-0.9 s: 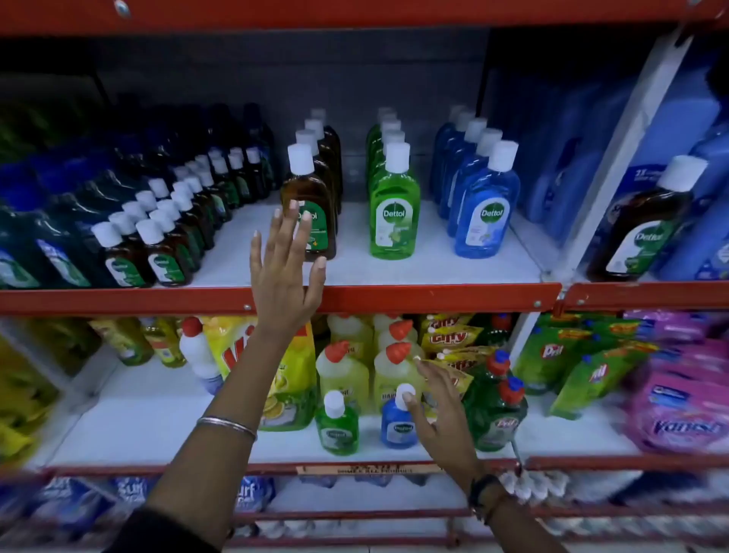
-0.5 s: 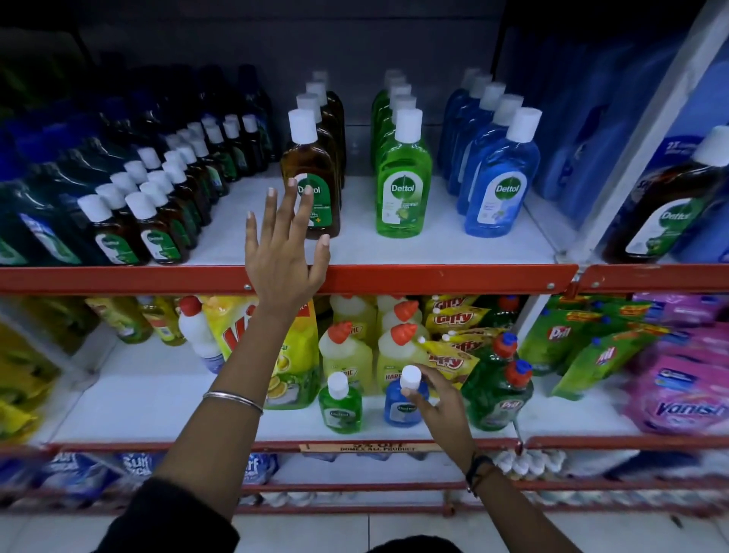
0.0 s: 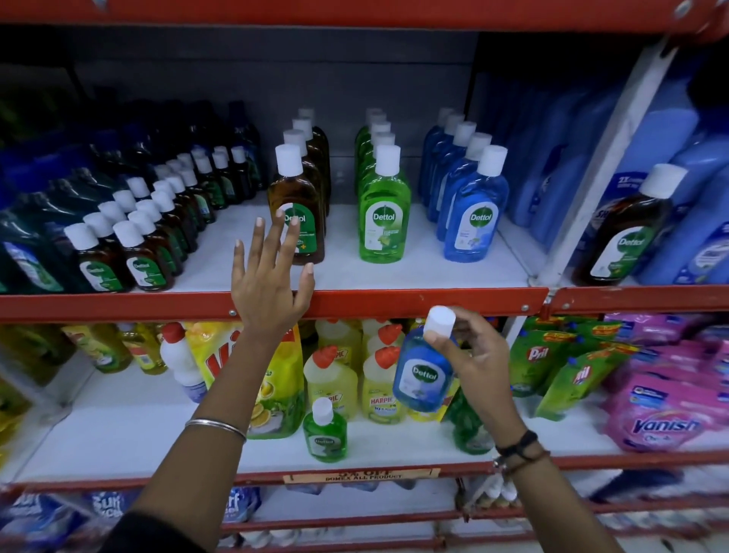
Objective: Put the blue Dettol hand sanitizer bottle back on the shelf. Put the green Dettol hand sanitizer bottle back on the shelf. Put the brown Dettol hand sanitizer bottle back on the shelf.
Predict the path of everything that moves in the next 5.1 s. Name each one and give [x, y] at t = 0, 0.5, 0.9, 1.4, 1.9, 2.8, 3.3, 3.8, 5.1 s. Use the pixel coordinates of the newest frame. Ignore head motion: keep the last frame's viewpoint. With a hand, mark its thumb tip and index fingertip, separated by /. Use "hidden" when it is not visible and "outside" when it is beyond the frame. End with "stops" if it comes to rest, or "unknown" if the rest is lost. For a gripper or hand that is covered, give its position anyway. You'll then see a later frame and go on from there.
blue Dettol bottle with white cap: [425, 365] [499, 229] [484, 234] stops
green Dettol bottle with white cap: [326, 432] [326, 432] [326, 432] [326, 432] [321, 434] [387, 284] [387, 227] [389, 231] [387, 234]
brown Dettol bottle with white cap: [624, 234] [624, 234] [624, 234] [624, 234] [624, 234] [624, 234] [624, 234] [624, 234] [618, 218]
left hand: [305, 259]/[290, 218] [303, 261]/[287, 219] [302, 262]/[287, 219] [297, 267]/[283, 225] [297, 266]/[285, 225] [299, 265]/[287, 225] [299, 266]/[287, 226] [301, 266]/[289, 227] [295, 272]/[282, 229]
right hand: [433, 335]/[438, 313] [531, 162]/[536, 159] [496, 183]/[508, 172] [476, 247]/[498, 222] [314, 420]/[323, 392] [401, 222]/[402, 209] [386, 171]/[390, 164] [407, 183]/[420, 160] [635, 137]/[678, 123]

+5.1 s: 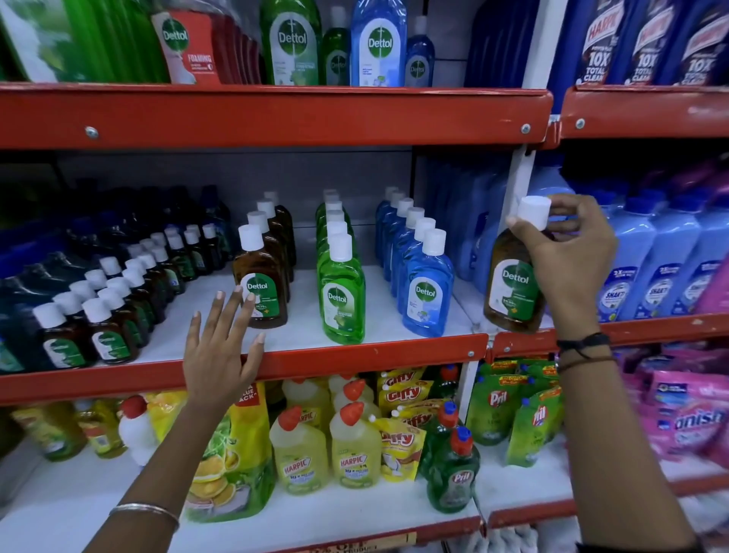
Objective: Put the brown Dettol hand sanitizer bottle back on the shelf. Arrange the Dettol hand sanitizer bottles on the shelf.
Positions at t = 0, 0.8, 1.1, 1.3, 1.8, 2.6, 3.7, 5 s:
brown Dettol bottle with white cap: [518, 271] [252, 288] [248, 302] [255, 302] stops
left hand: [258, 334]/[247, 296] [213, 330]/[205, 295] [214, 330]/[209, 295] [218, 328]/[209, 294] [196, 295]/[222, 277] [296, 288]/[310, 270] [342, 307]/[349, 283] [413, 277]/[416, 267]
right hand: [515, 212]/[544, 200] [220, 239]/[248, 225] [217, 254]/[245, 239] [235, 258]/[252, 246] [277, 288]/[265, 280] [362, 302]/[372, 278] [420, 294]/[411, 273] [483, 274]/[450, 270]

